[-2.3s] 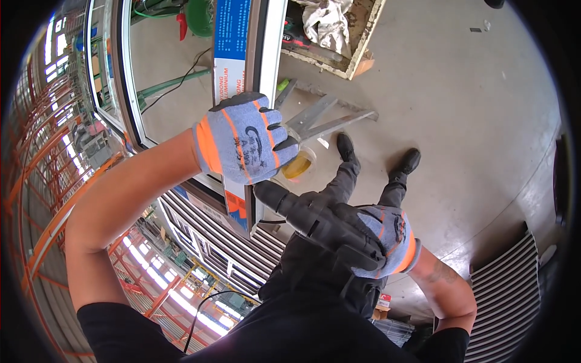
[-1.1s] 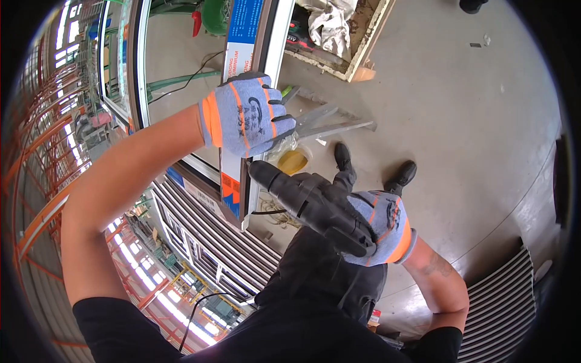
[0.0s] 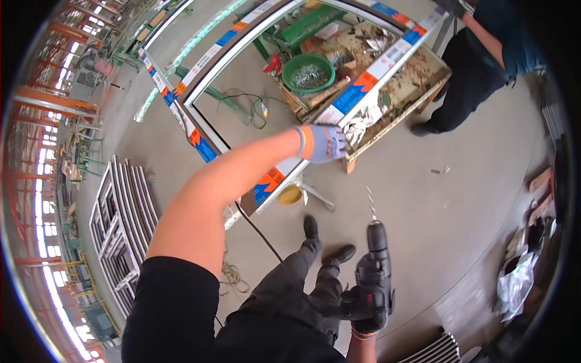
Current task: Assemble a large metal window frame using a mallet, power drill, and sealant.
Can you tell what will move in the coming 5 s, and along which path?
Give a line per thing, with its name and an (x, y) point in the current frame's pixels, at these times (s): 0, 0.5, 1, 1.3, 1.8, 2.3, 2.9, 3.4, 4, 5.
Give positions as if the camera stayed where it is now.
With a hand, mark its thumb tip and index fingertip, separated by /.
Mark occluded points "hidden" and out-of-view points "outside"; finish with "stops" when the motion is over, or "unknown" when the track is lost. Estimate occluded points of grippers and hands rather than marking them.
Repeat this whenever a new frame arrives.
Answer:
black corded power drill: (374, 277) (393, 270) (412, 224) (441, 175) (430, 122) (427, 110) stops
left hand: (334, 157)/(338, 153) (240, 250)/(241, 240) (305, 196)/(311, 186) (350, 146)/(355, 136) (370, 110)/(369, 100) (367, 110)/(368, 103) (352, 98)/(347, 76) (357, 98)/(353, 79) (363, 96)/(360, 80) (364, 95)/(362, 80)
right hand: (373, 308)/(362, 286) (385, 290)/(379, 276) (412, 259)/(416, 232) (457, 199)/(445, 180) (446, 143)/(433, 126) (442, 132)/(431, 114) stops

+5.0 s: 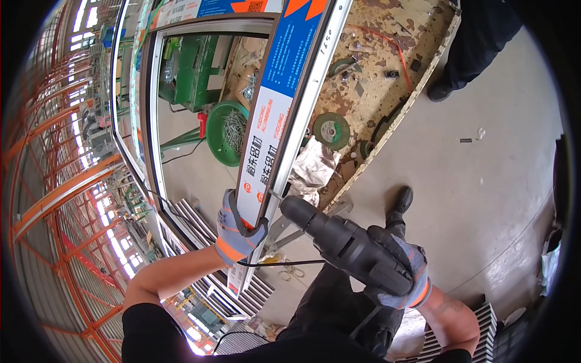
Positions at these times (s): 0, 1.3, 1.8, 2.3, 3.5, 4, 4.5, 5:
black corded power drill: (350, 247) (340, 245) (346, 244) (351, 237) (288, 362) (207, 327) (172, 299) (140, 269)
left hand: (261, 216)/(247, 198) (261, 219)/(246, 197) (267, 221)/(250, 194) (268, 220)/(250, 193) (220, 265)/(201, 242) (271, 311)/(271, 309) (268, 295)/(271, 296) (243, 279)/(246, 280)
right hand: (368, 294)/(373, 238) (358, 285)/(360, 240) (363, 283)/(363, 239) (364, 275)/(365, 240) (293, 358)/(288, 357) (217, 335)/(206, 325) (176, 307)/(167, 294) (144, 279)/(140, 265)

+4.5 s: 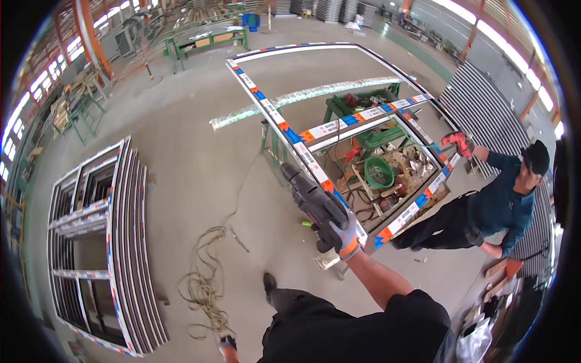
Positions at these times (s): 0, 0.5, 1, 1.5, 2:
black corded power drill: (315, 204) (261, 133) (261, 87) (319, 97) (358, 108)
left hand: (226, 334)/(230, 336) (188, 300)/(192, 303) (161, 186)/(162, 188) (251, 101)/(252, 96) (259, 114)/(262, 113)
right hand: (326, 216)/(328, 192) (262, 144)/(270, 133) (255, 94)/(273, 89) (316, 97)/(326, 101) (356, 111)/(366, 114)

